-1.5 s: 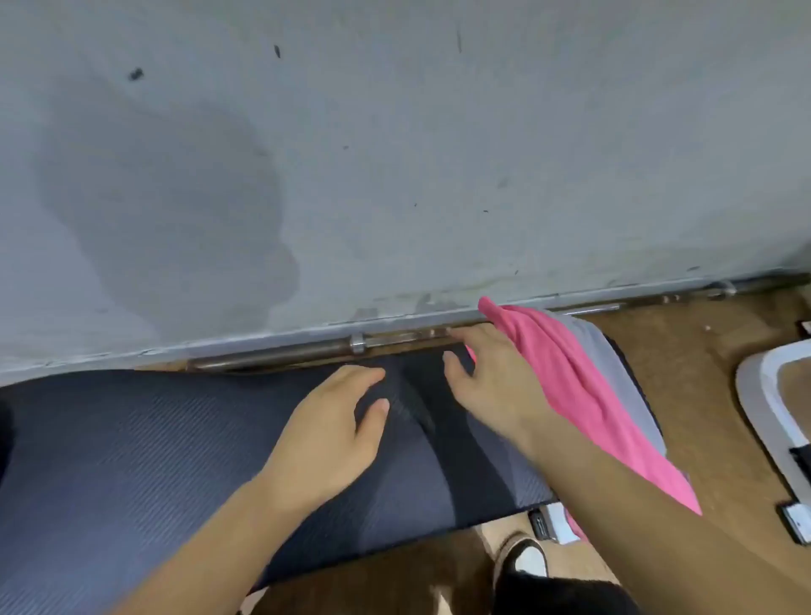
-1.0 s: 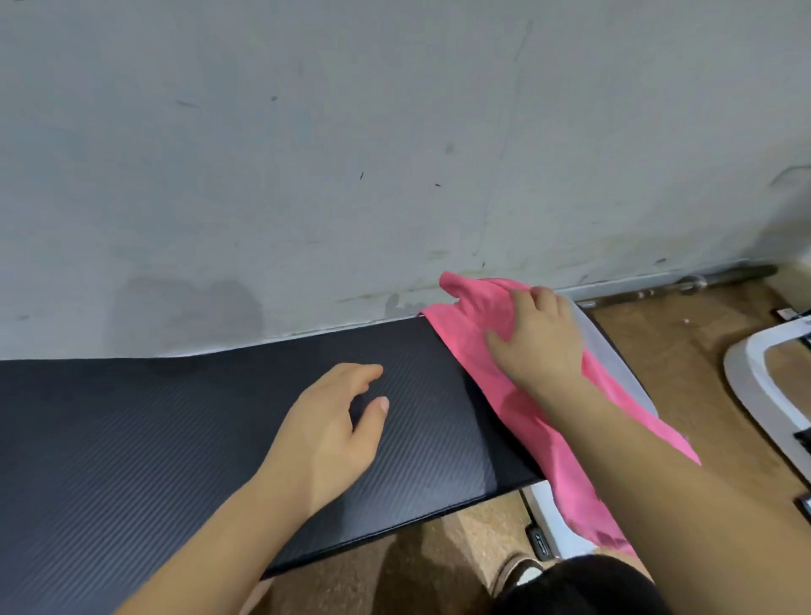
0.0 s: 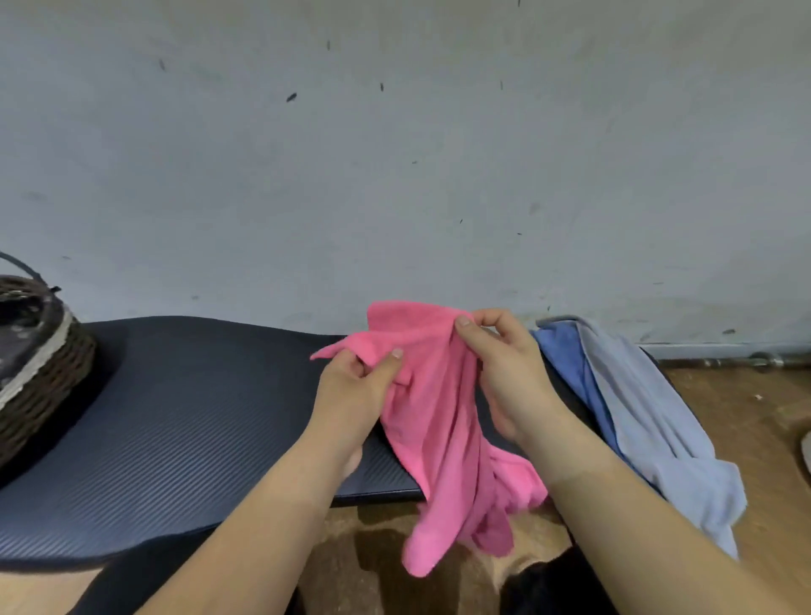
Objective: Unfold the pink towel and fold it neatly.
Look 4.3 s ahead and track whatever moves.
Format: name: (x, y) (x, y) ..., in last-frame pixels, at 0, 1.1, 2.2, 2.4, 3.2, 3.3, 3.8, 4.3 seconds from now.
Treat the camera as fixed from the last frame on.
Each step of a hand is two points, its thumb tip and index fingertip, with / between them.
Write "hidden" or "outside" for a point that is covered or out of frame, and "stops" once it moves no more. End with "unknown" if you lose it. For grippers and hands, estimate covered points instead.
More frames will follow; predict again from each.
pink towel: (424, 412) (371, 438) (451, 437) (445, 447) (419, 529) (395, 557) (320, 436) (326, 436)
pink towel: (479, 488) (446, 453) (570, 435) (567, 383) stops
left hand: (398, 351)/(393, 347) (351, 363)/(344, 297) (423, 385)/(436, 331) (430, 399)/(441, 324) (282, 479)/(274, 464) (240, 490)/(214, 484) (233, 342)/(218, 345) (265, 418)/(250, 378)
right hand: (455, 321)/(461, 325) (424, 366)/(433, 377) (538, 375)/(564, 359) (466, 388)/(464, 326) (523, 349)/(533, 359) (537, 358)/(559, 371) (435, 345)/(447, 343) (355, 396)/(367, 374)

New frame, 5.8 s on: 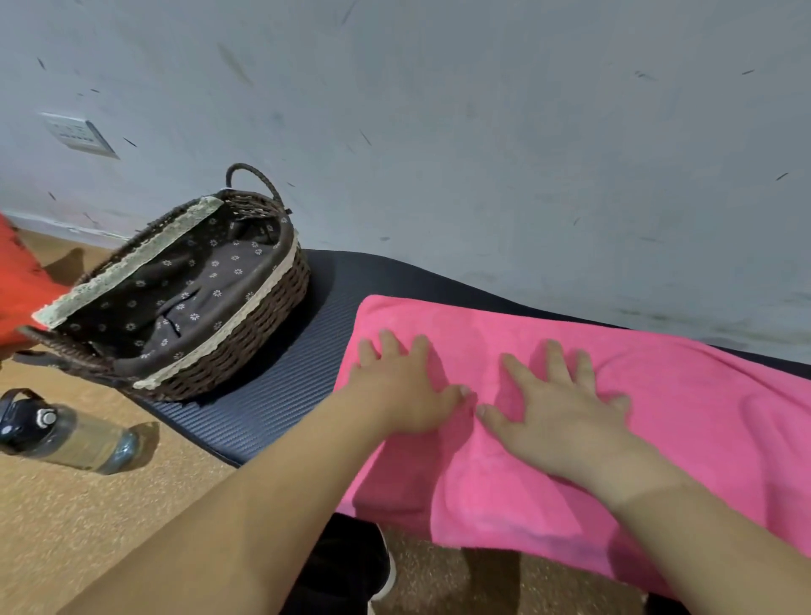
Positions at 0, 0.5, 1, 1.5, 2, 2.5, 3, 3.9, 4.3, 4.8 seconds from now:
pink towel: (596, 437) (577, 408) (538, 400) (526, 396) (563, 404) (562, 408) (584, 410) (580, 407) (624, 434) (568, 418)
left hand: (461, 391)/(419, 337) (446, 343)/(426, 291) (479, 368)/(455, 308) (807, 503)/(749, 468) outside/(789, 515) (755, 483)/(746, 460) (777, 445)/(757, 386) outside/(802, 389) outside outside
right hand: (480, 403)/(505, 349) (474, 395)/(504, 332) (549, 432)/(549, 366) (772, 420)/(808, 458) outside (754, 450)/(745, 405) (789, 537)/(784, 525) outside outside outside

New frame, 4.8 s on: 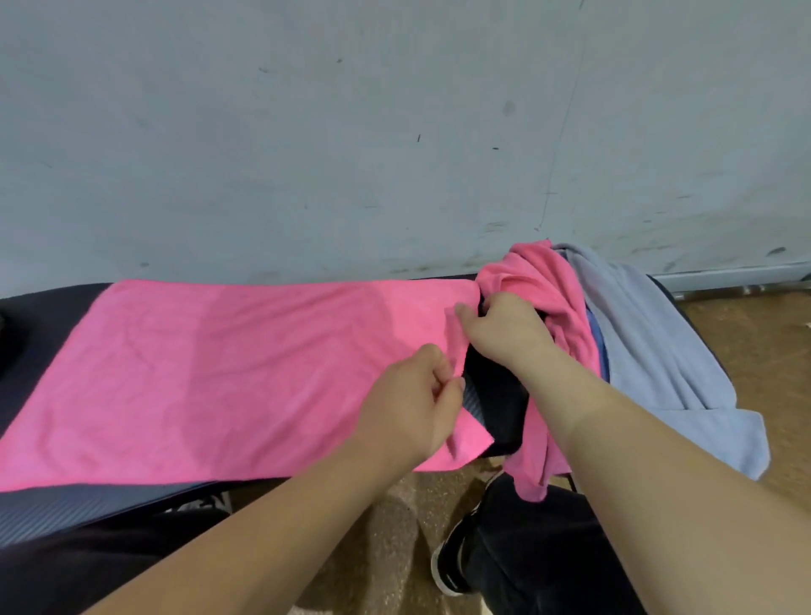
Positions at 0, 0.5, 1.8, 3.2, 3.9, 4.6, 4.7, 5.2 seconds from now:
pink towel: (253, 378) (215, 377) (237, 399) (238, 407) (236, 405) (220, 407) (218, 408) (238, 396)
left hand: (453, 382)/(442, 387) (379, 407)/(365, 406) (104, 418)/(88, 434) (94, 451)/(66, 475) (92, 457)/(71, 474) (79, 453)/(62, 433) (71, 440)/(51, 422) (212, 432)/(162, 362)
right hand: (458, 306)/(481, 329) (456, 246)/(449, 275) (157, 268)/(203, 258) (196, 296)/(202, 296) (198, 280)/(200, 285) (195, 368)/(232, 310) (199, 374)/(246, 316) (253, 365)/(279, 316)

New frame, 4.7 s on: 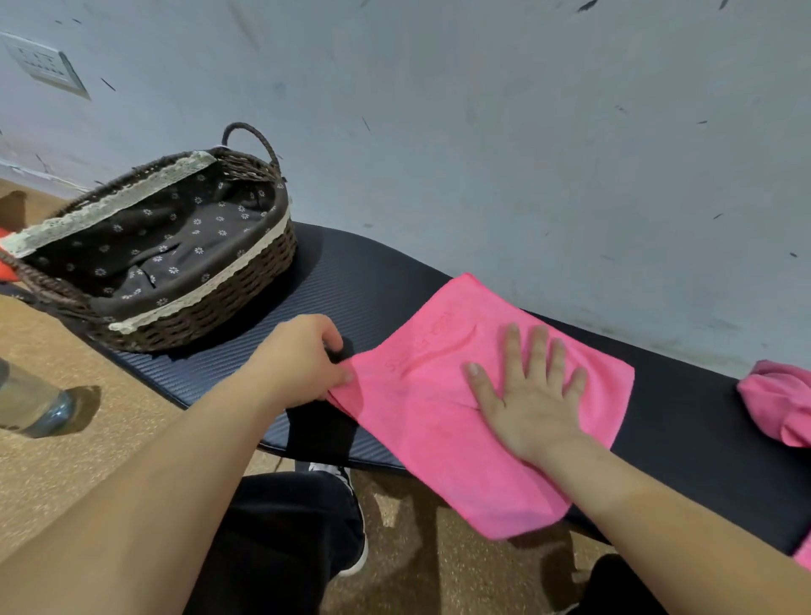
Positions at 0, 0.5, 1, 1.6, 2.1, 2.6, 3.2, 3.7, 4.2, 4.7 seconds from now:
pink towel: (475, 406) (491, 402) (561, 427) (571, 420) (586, 416) (596, 407) (591, 429) (559, 412) (570, 409) (552, 408)
left hand: (346, 375)/(337, 352) (474, 429)/(431, 339) (537, 455)/(516, 364) (513, 500)/(526, 430) (503, 465)/(505, 462) (476, 442)/(491, 449) (487, 358)/(493, 364) (456, 342)/(464, 351) (520, 383)/(523, 327) (503, 374)/(487, 319)
right hand: (471, 367)/(511, 328) (516, 380)/(538, 340) (576, 435)/(606, 383) (585, 457)/(587, 405) (610, 548)/(628, 515) (693, 507)/(696, 510) (701, 405)/(699, 401) (651, 377)/(655, 375) (632, 360)/(637, 340) (585, 432)/(595, 365)

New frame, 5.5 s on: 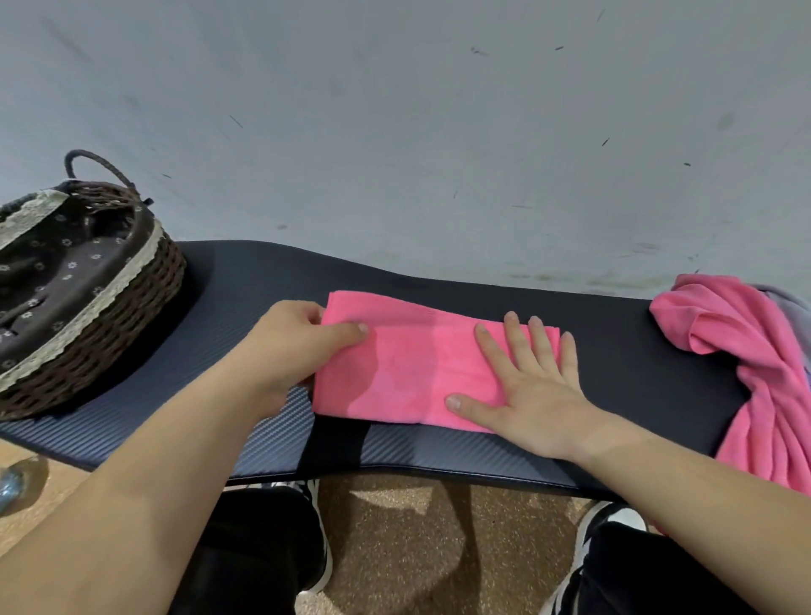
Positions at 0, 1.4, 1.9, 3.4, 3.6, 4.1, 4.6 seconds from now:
pink towel: (431, 365) (504, 379) (497, 386) (507, 395) (507, 396) (507, 400) (485, 378)
left hand: (369, 328)/(356, 333) (485, 361)/(474, 333) (496, 415)/(497, 337) (527, 388)/(508, 357) (540, 408)/(520, 343) (511, 428)/(492, 398) (487, 429)/(460, 390)
right hand: (451, 398)/(478, 323) (523, 317)/(534, 338) (514, 339)/(525, 296) (529, 410)/(519, 334) (535, 351)/(521, 315) (535, 381)/(521, 339) (530, 368)/(514, 353)

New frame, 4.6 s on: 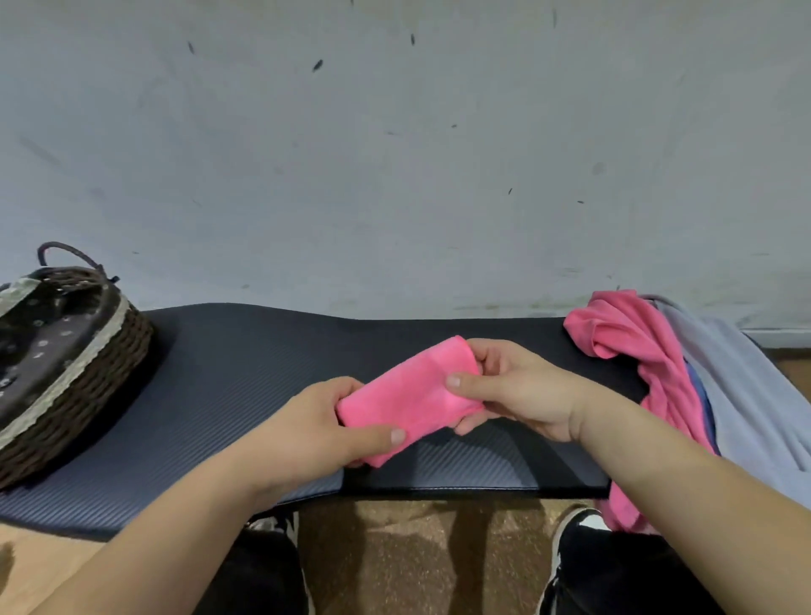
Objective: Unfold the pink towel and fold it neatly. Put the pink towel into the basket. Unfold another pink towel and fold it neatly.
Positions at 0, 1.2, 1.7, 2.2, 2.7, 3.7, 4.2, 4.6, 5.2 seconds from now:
pink towel: (411, 399) (39, 314) (75, 327) (45, 329) stops
pink towel: (661, 378) (661, 378) (661, 378) (661, 378) (661, 378) (690, 426) (578, 425) (449, 463) (436, 512)
left hand: (404, 440)/(386, 411) (0, 300)/(1, 293) (94, 339)/(78, 319) (15, 291)/(1, 284) (369, 346)/(366, 327) (545, 355)/(545, 361) (485, 323)/(502, 329) (489, 365)/(492, 368) (419, 398)/(452, 408)
right hand: (442, 385)/(435, 375) (42, 301)/(109, 282) (91, 307)/(101, 310) (142, 318)/(145, 327) (421, 365)/(430, 372) (603, 308)/(614, 326) (569, 337)/(549, 317) (490, 381)/(469, 320) (459, 403)/(447, 388)

